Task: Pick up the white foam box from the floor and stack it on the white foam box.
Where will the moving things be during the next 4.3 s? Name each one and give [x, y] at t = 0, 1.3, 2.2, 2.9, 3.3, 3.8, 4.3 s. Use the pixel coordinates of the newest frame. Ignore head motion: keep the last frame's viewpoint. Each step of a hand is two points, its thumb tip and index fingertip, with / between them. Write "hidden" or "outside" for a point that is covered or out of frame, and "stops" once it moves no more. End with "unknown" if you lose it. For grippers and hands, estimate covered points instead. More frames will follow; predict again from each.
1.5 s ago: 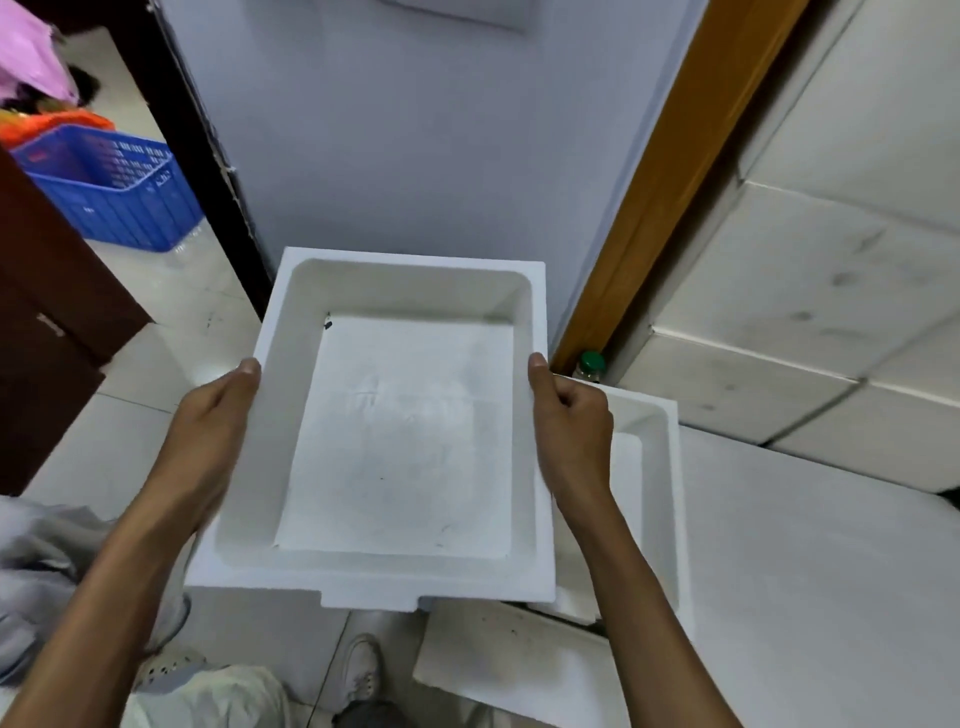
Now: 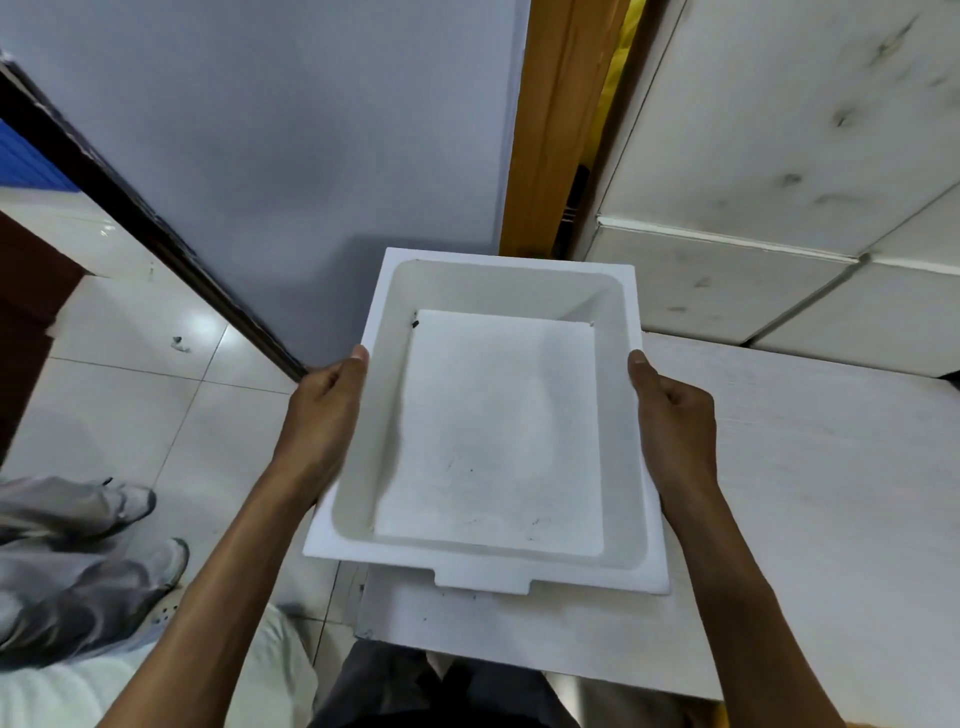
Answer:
left hand: [357, 344]/[370, 394] [396, 371]/[406, 383] [360, 336]/[375, 334] [178, 365]/[211, 365] [176, 368]/[201, 370] [255, 417]/[270, 417] [317, 452]/[321, 452]
right hand: [636, 354]/[648, 425] [633, 384]/[644, 379] [584, 347]/[600, 341] [319, 350]/[338, 346] [301, 373]/[309, 373] [351, 428]/[355, 428] [387, 463]/[394, 462]

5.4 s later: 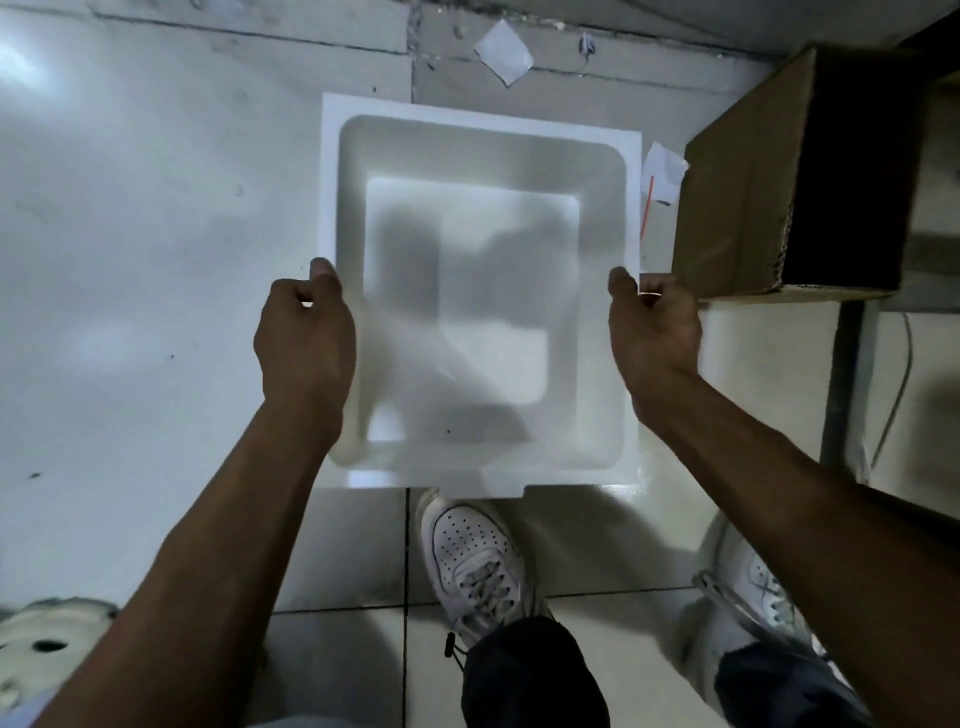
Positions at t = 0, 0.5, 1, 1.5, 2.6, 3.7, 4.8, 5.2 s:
white foam box: [480, 297] [396, 390] hidden hidden hidden hidden hidden hidden
left hand: [311, 255]/[331, 299] outside/[70, 401] unknown
right hand: [618, 263]/[624, 281] [700, 209]/[733, 313] unknown

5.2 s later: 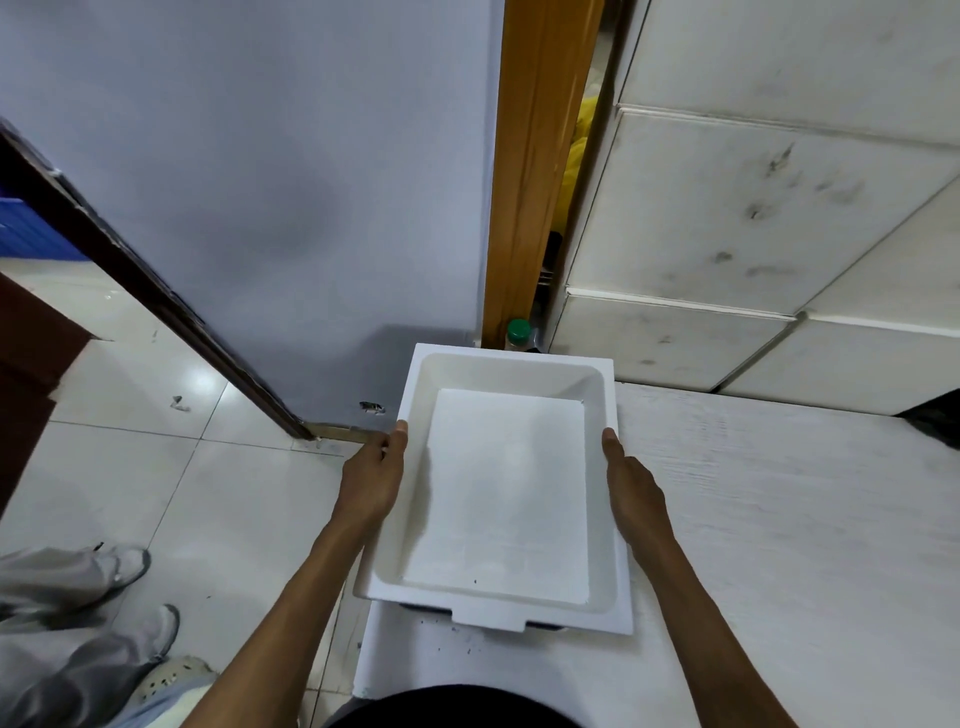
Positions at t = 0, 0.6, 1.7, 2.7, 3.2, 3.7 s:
left hand: [401, 421]/[418, 442] [402, 491]/[378, 497] [390, 495]/[371, 510] [380, 447]/[372, 481] [380, 451]/[388, 462] [370, 451]/[388, 470]
right hand: [611, 429]/[596, 472] [606, 496]/[613, 533] [607, 515]/[630, 543] [623, 483]/[619, 467] [621, 482]/[615, 470] [624, 477]/[615, 479]

